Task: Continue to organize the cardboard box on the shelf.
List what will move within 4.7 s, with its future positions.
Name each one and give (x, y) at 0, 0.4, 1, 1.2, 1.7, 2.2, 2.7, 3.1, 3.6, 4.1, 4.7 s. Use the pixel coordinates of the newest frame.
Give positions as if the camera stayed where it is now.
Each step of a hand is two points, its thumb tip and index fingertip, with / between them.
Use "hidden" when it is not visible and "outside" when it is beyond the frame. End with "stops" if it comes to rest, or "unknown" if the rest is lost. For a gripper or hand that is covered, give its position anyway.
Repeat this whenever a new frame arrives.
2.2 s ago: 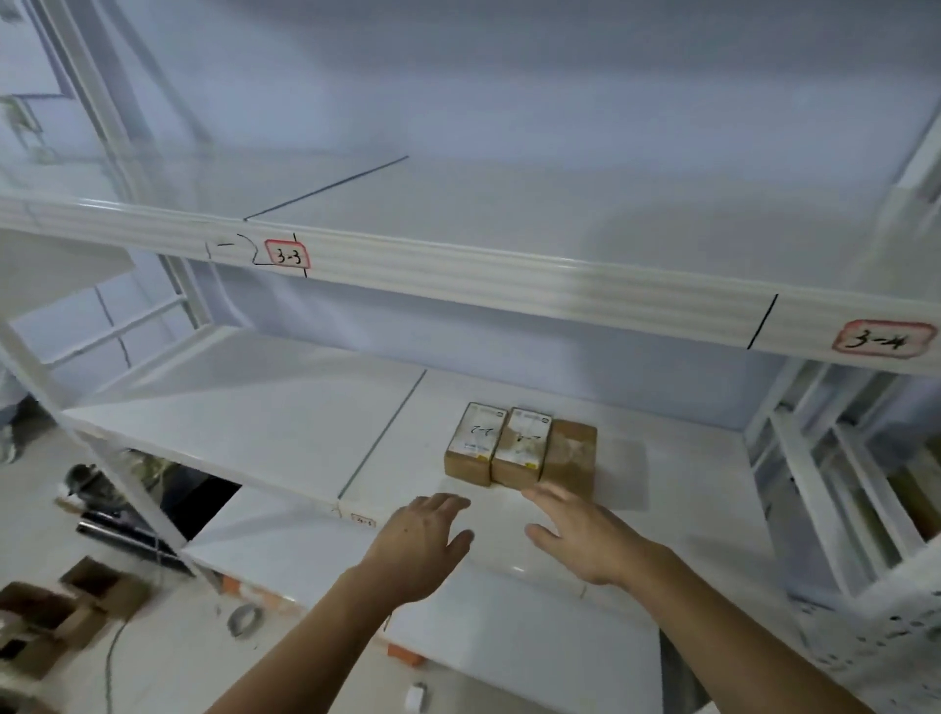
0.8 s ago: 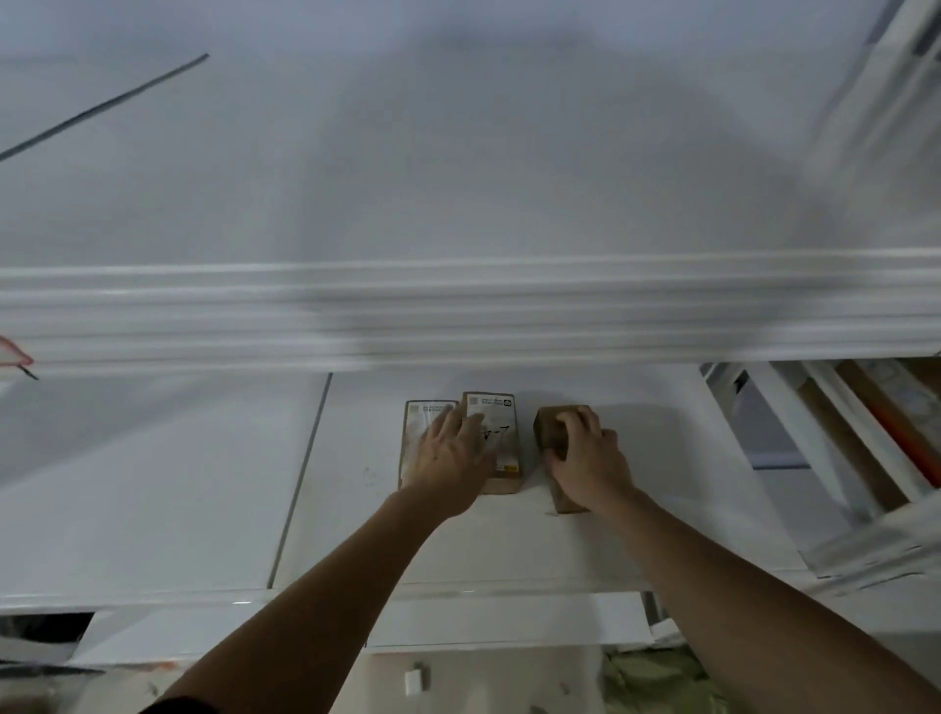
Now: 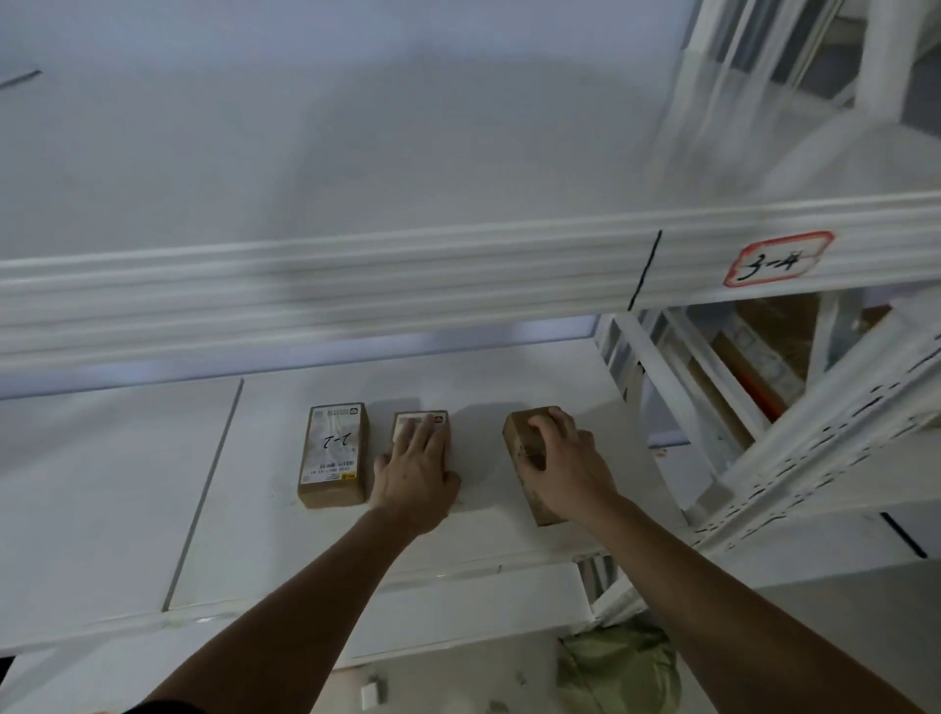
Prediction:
small cardboard box with white label: (421, 453) (438, 453) (733, 574) (918, 658) outside outside outside outside outside (936, 351) outside
small plain brown cardboard box: (540, 464) (597, 504) outside outside outside outside outside outside outside outside outside
left hand: (451, 470)/(441, 421) (466, 490)/(463, 421) (801, 667)/(817, 559) outside outside outside outside outside outside outside outside
right hand: (518, 455)/(532, 422) (574, 497)/(593, 451) outside outside outside outside outside outside outside outside outside

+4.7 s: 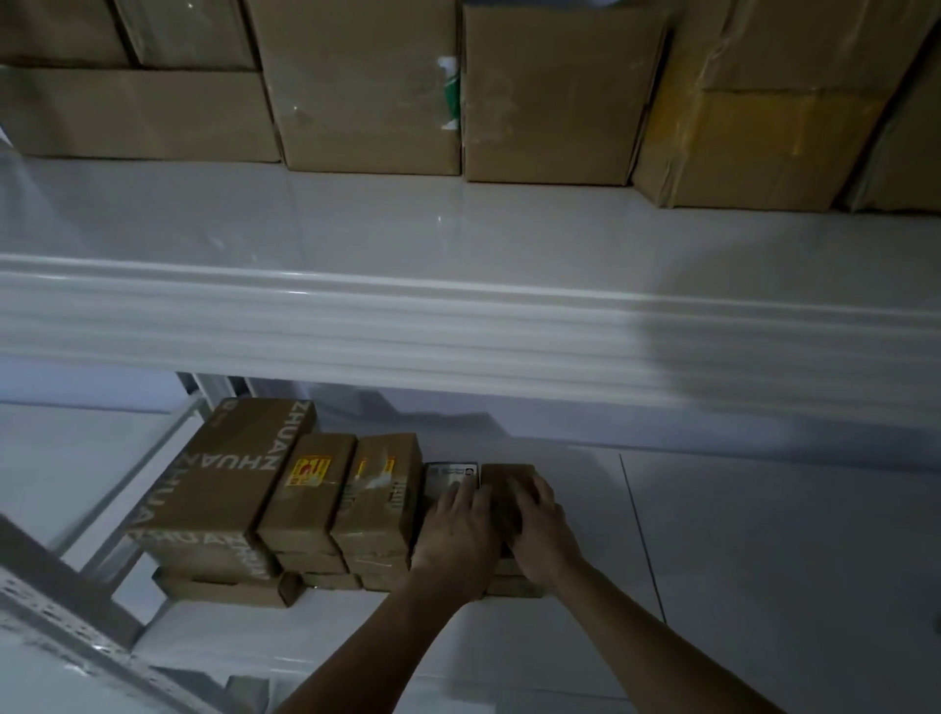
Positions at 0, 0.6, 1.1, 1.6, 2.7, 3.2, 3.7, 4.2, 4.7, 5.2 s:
small cardboard box with white label: (450, 498) (439, 537) stops
left hand: (494, 524)/(483, 478) (483, 608)/(491, 537) outside outside outside outside outside outside outside outside
right hand: (503, 518)/(510, 477) (566, 596)/(560, 539) outside outside outside outside outside outside outside outside

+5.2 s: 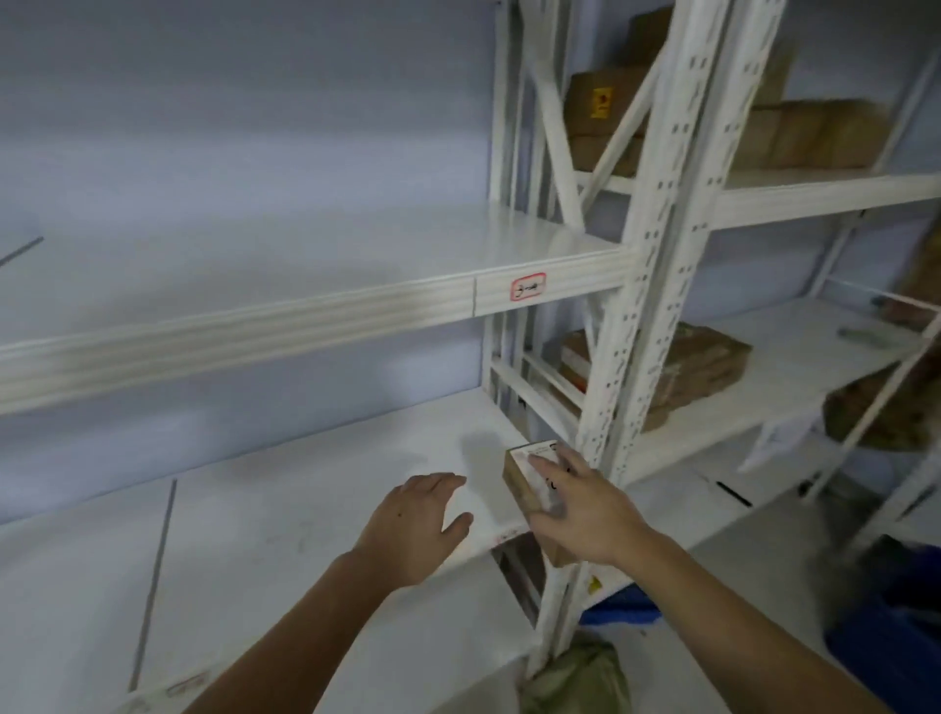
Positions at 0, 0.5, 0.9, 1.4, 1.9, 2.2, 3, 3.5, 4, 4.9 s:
small cardboard box with white label: (540, 498) (832, 528) (899, 463) (865, 401) (773, 345) (724, 332) (693, 339) stops
left hand: (474, 509)/(468, 471) (801, 504)/(784, 460) (872, 444)/(857, 415) (871, 394)/(821, 387) (795, 367)/(761, 365) (757, 351)/(732, 344) (757, 334)/(724, 330) (843, 319)/(816, 312) (898, 321)/(868, 319) (873, 335)/(848, 324)
right hand: (537, 513)/(537, 453) (854, 539)/(849, 480) (916, 461)/(912, 419) (890, 398)/(876, 366) (802, 340)/(781, 317) (749, 323)/(732, 306) (729, 316)/(713, 305) (857, 323)/(841, 310) (891, 336)/(879, 328) (858, 329)/(849, 333)

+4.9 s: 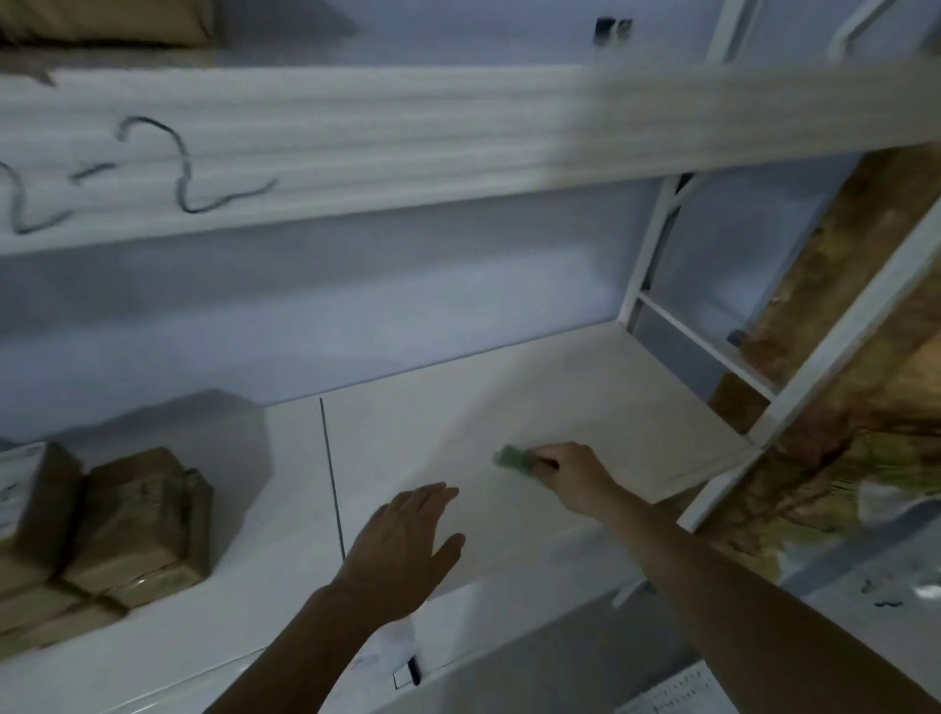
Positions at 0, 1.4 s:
green cloth: (516, 459) outside
right hand: (528, 467)/(524, 465) outside

